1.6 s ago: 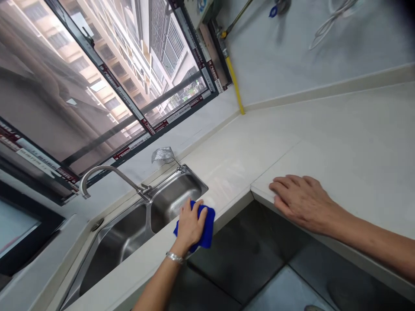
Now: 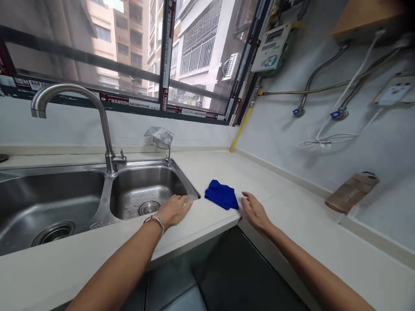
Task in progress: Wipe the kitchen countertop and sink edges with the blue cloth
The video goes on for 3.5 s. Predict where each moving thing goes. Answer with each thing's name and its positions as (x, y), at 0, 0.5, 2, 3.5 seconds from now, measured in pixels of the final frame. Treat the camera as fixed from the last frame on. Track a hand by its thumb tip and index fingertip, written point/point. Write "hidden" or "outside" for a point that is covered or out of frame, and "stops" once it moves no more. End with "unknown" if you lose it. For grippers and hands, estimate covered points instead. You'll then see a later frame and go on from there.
blue cloth: (222, 195) (233, 191) (212, 194) (259, 226)
right hand: (244, 200)/(242, 195) (240, 182)/(242, 177) (200, 196)/(203, 185) (252, 228)/(252, 209)

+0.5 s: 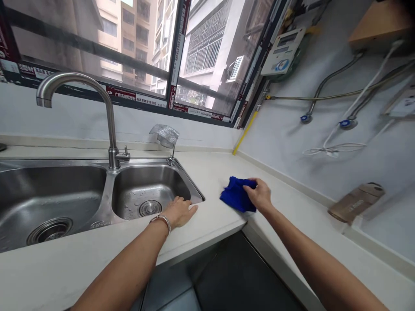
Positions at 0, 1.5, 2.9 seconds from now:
blue cloth: (238, 194) (217, 196) (265, 232)
right hand: (245, 185)/(247, 180) (205, 198)/(207, 186) (258, 233)/(257, 213)

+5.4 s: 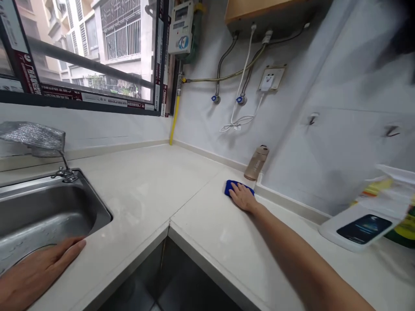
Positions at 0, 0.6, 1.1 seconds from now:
blue cloth: (238, 189) (227, 178) (221, 170)

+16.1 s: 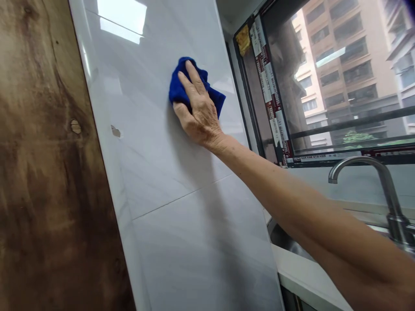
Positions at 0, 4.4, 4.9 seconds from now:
blue cloth: (195, 90) (264, 228) (318, 265)
right hand: (175, 105)/(175, 68) (255, 241)/(245, 232) (309, 266)/(296, 253)

